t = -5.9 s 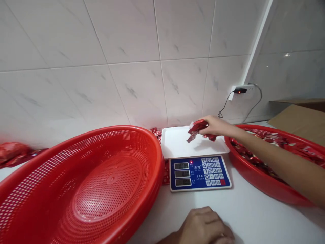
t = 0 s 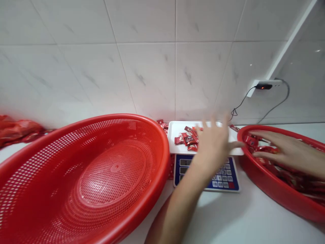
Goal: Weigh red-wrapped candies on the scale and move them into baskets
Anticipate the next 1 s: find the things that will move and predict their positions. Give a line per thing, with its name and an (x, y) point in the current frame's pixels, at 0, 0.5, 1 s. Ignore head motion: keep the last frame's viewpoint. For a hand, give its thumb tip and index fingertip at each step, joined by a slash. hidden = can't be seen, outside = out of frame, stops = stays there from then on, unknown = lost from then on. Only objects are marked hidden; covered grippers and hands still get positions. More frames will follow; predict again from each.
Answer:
batch of red-wrapped candies: (190, 138) (201, 137) (204, 135)
left hand: (242, 145)/(228, 119) (203, 152)/(193, 124) (200, 142)/(195, 131)

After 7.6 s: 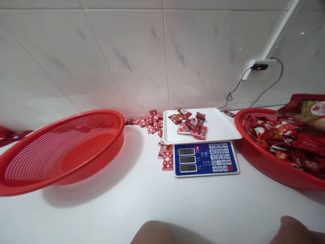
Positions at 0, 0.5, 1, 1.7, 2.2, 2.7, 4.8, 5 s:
red plastic basket: (63, 150) (63, 150) (72, 144) (98, 165) stops
handful of red and gold candies: hidden (222, 102) (227, 99) (202, 116) (202, 110) (200, 119) stops

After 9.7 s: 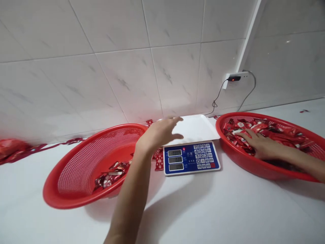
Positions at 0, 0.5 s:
left hand: (180, 137)/(180, 121) (154, 128)/(157, 115)

